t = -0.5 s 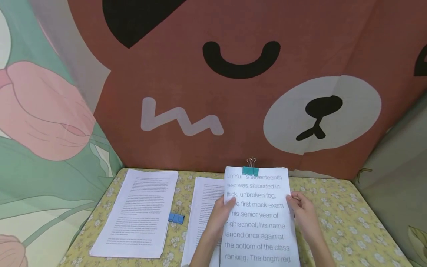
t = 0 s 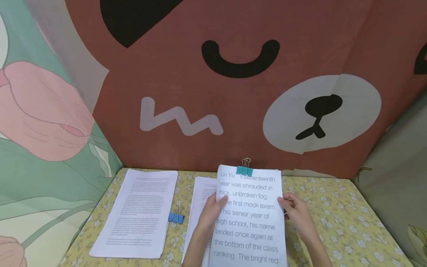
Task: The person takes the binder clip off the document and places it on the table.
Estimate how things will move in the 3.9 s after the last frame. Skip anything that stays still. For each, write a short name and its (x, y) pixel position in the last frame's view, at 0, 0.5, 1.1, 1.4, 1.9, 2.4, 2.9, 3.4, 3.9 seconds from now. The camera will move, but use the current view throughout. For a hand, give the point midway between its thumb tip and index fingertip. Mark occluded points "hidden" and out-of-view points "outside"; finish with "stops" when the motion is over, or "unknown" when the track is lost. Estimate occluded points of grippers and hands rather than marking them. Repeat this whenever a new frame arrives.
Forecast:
large-print paper document: (249, 220) (242, 219) stops
teal binder clip: (244, 170) (239, 169) (237, 169) (236, 170) (236, 171) (237, 171) stops
right hand: (280, 200) (270, 206) (266, 209) (266, 210) (265, 209) (276, 202) (272, 172) (247, 165) (242, 165)

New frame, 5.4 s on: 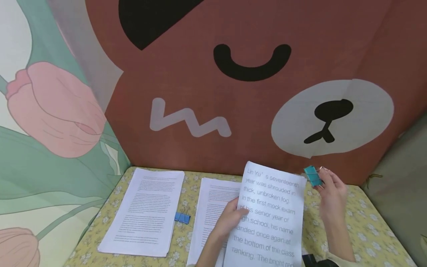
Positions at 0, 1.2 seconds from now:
large-print paper document: (268, 219) (312, 231)
teal binder clip: (313, 176) (327, 203)
left hand: (254, 203) (295, 215)
right hand: (321, 168) (337, 194)

